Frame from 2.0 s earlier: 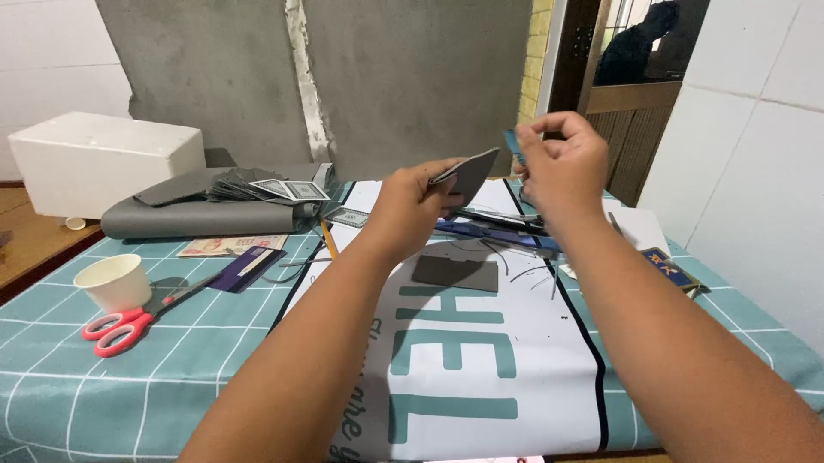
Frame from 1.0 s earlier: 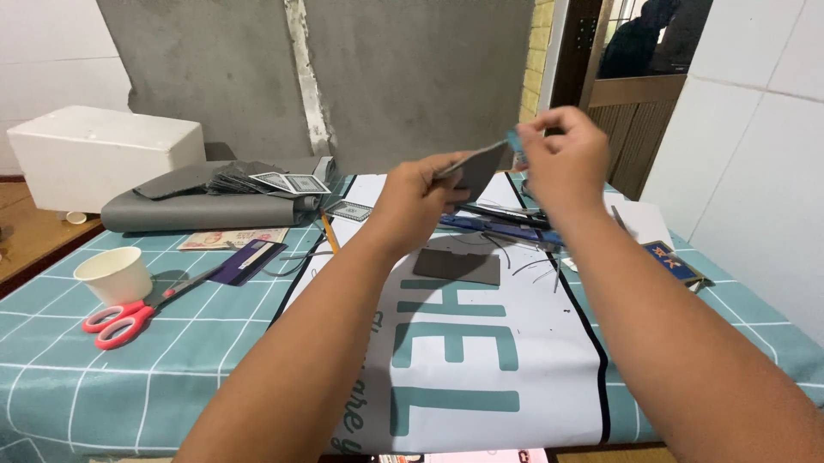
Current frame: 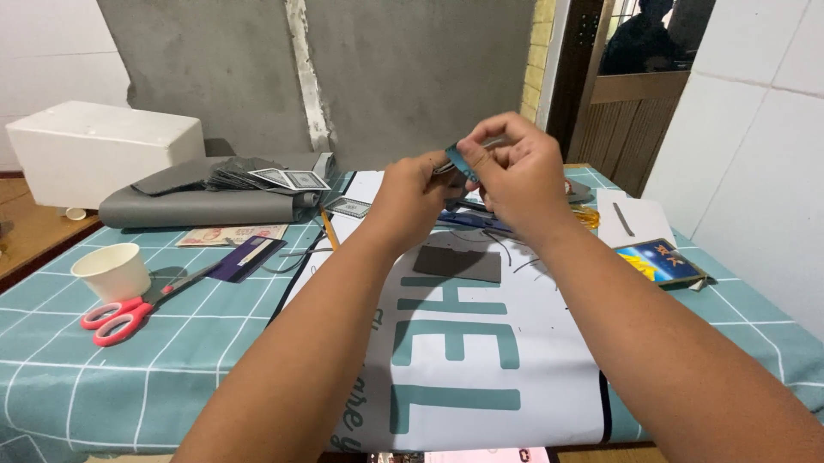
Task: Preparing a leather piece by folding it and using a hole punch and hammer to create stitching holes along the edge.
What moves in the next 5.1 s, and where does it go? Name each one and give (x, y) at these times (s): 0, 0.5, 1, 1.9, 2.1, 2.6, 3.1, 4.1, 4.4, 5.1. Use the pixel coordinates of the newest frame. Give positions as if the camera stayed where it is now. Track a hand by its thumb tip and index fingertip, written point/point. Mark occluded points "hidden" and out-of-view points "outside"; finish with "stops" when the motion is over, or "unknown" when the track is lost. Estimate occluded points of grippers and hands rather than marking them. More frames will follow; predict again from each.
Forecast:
gray layered leather piece: (452, 175) (458, 174) (464, 174) (472, 159) (457, 174) (471, 168) (472, 167) (475, 163) (453, 177) (460, 174)
small blue sandpaper piece: (461, 162) (471, 154) (477, 150) (529, 133) (469, 153) (501, 141) (516, 130) (522, 140) (458, 162) (474, 156)
right hand: (462, 139)/(469, 140) (471, 130)/(478, 131) (482, 128)/(488, 131) (539, 115)/(544, 115) (473, 131)/(480, 130) (506, 116)/(513, 117) (528, 104)/(533, 108) (530, 122)/(537, 120) (455, 142)/(464, 141) (474, 137)/(483, 135)

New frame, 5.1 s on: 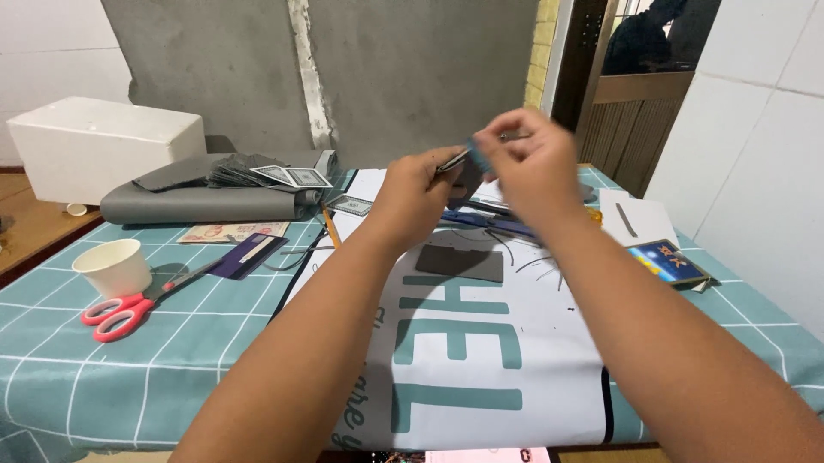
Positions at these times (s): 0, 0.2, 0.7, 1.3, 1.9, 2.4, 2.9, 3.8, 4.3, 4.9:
gray layered leather piece: (463, 174) (475, 164) (478, 163) (477, 162) (475, 162) (478, 168) (467, 175) (457, 172) (480, 167) (453, 151)
small blue sandpaper piece: (478, 156) (545, 128) (536, 136) (535, 134) (542, 135) (518, 143) (480, 154) (470, 158) (542, 124) (496, 142)
left hand: (459, 171)/(472, 154) (454, 171)/(468, 152) (456, 174)/(473, 150) (455, 174)/(471, 153) (453, 173)/(470, 151) (458, 176)/(476, 156) (457, 175)/(477, 159) (455, 174)/(471, 156) (459, 164)/(475, 148) (498, 182)/(487, 136)
right hand: (478, 137)/(487, 134) (556, 111)/(561, 112) (545, 119)/(548, 121) (546, 120)/(551, 118) (554, 117)/(556, 121) (526, 125)/(534, 123) (482, 136)/(491, 134) (475, 138)/(484, 136) (553, 98)/(535, 110) (499, 112)/(492, 128)

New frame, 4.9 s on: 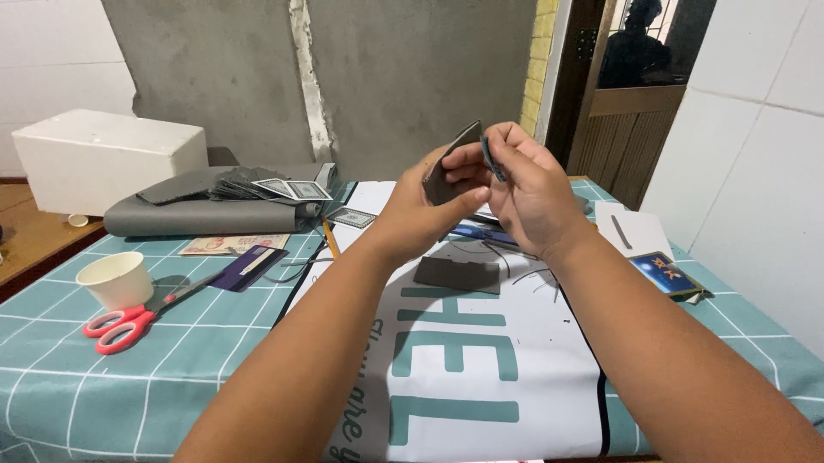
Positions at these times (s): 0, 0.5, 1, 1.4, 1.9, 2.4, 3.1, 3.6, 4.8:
gray layered leather piece: (449, 166) (457, 180) (448, 190) (453, 192) (447, 193) (446, 194) (462, 190) (457, 191) (468, 183)
small blue sandpaper piece: (492, 158) (490, 156) (460, 177) (466, 176) (457, 179) (454, 180) (488, 168) (472, 173) (501, 161)
left hand: (494, 196)/(483, 151) (478, 196)/(480, 167) (455, 182)/(469, 172) (455, 179)/(470, 178) (454, 186)/(465, 184) (453, 185)/(466, 182) (456, 184)/(470, 175) stops
right hand: (494, 129)/(487, 145) (499, 130)/(496, 142) (460, 160)/(467, 161) (465, 154)/(471, 154) (450, 160)/(462, 158) (451, 161)/(461, 160) (486, 155)/(496, 150) (471, 157)/(476, 153) (505, 145)/(510, 140)

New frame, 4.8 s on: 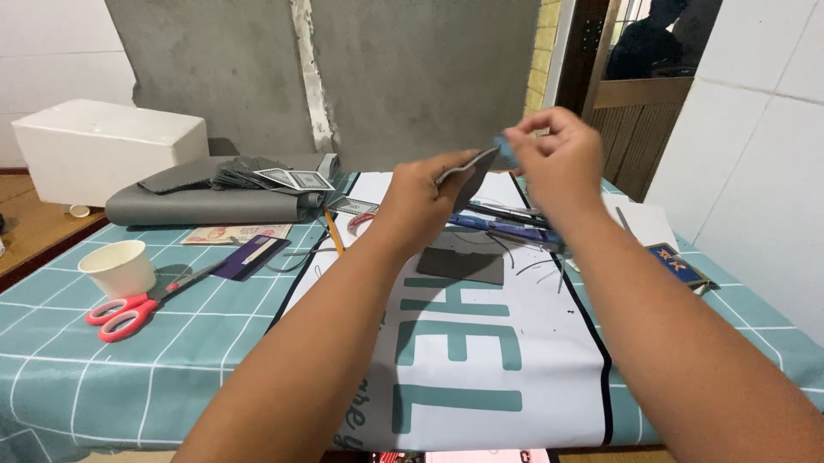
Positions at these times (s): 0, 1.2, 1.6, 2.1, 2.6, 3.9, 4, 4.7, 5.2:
gray layered leather piece: (472, 174) (470, 174) (472, 178) (468, 181) (467, 179) (468, 172) (468, 175) (453, 184) (451, 184)
small blue sandpaper piece: (506, 152) (523, 142) (505, 155) (487, 159) (492, 158) (530, 135) (494, 151) (461, 175) (459, 174)
left hand: (466, 171)/(476, 162) (462, 170)/(472, 155) (465, 174)/(477, 164) (463, 176)/(475, 164) (463, 172)/(475, 160) (456, 172)/(467, 158) (459, 171)/(471, 159) (454, 175)/(467, 170) (454, 182)/(464, 180)
right hand: (510, 136)/(515, 131) (530, 122)/(537, 120) (504, 140)/(509, 137) (489, 141)/(496, 140) (492, 139)/(497, 138) (541, 115)/(547, 118) (500, 131)/(505, 132) (457, 153)/(467, 155) (458, 150)/(463, 151)

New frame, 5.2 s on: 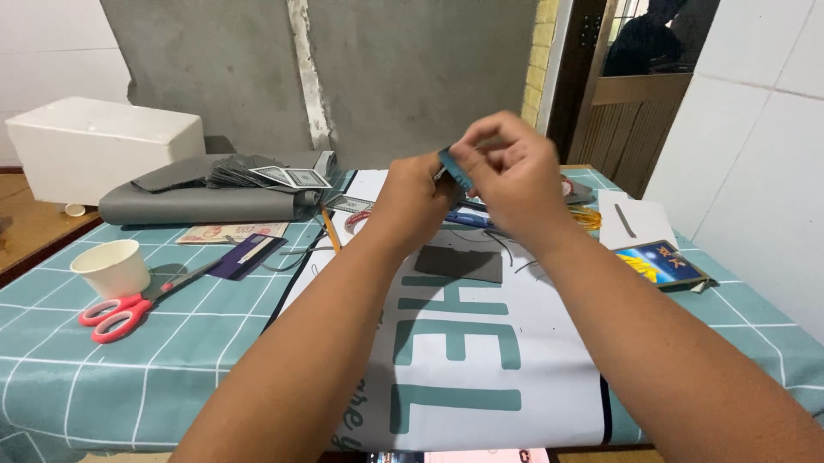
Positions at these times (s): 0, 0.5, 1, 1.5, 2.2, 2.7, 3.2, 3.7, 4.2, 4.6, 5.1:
gray layered leather piece: (447, 179) (459, 179) (468, 171) (465, 170) (449, 179) (447, 178) (462, 177) (464, 171) (466, 167) (464, 176) (455, 179)
small blue sandpaper piece: (455, 168) (477, 154) (503, 142) (521, 136) (458, 165) (456, 167) (482, 150) (504, 141) (513, 145) (485, 154) (466, 163)
left hand: (451, 177)/(461, 175) (457, 168)/(471, 157) (457, 168)/(471, 160) (455, 167)/(467, 155) (455, 174)/(466, 168) (454, 172)/(464, 172) (458, 169)/(468, 157) (456, 166)/(466, 159) (459, 164)/(470, 152) (459, 167)/(471, 158) (457, 171)/(471, 160)
right hand: (453, 144)/(459, 145) (473, 132)/(483, 132) (511, 122)/(515, 123) (529, 120)/(535, 121) (456, 140)/(464, 143) (454, 141)/(463, 144) (487, 130)/(488, 131) (514, 120)/(518, 120) (522, 127)/(527, 131) (484, 137)/(491, 136) (466, 144)/(473, 145)

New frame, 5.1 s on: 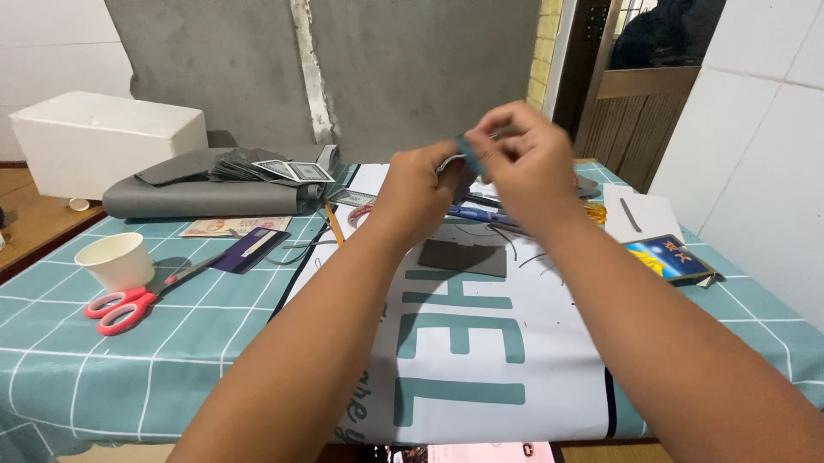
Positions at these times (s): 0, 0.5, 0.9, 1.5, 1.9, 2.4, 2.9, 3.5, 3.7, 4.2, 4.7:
gray layered leather piece: (458, 172) (447, 173) (463, 172) (452, 171) (472, 163) (476, 154) (475, 159) (467, 156) (457, 155) (456, 179) (468, 173)
small blue sandpaper piece: (470, 156) (455, 168) (480, 150) (461, 161) (530, 127) (527, 143) (513, 143) (518, 162) (491, 195) (486, 207) (481, 219)
left hand: (460, 163)/(474, 153) (456, 171)/(464, 164) (460, 163)/(472, 150) (461, 166)/(473, 160) (462, 159)/(473, 149) (470, 149)/(481, 137) (465, 158)/(480, 146) (462, 148)/(472, 136) (452, 142)/(459, 131) (458, 137)/(464, 130) (462, 130)/(462, 110)
right hand: (469, 136)/(477, 137) (447, 144)/(457, 144) (485, 128)/(491, 129) (466, 133)/(475, 134) (540, 108)/(544, 109) (535, 128)/(540, 129) (520, 126)/(528, 122) (520, 148)/(524, 153) (492, 187)/(504, 203) (462, 150)/(463, 142) (472, 148)/(472, 141)

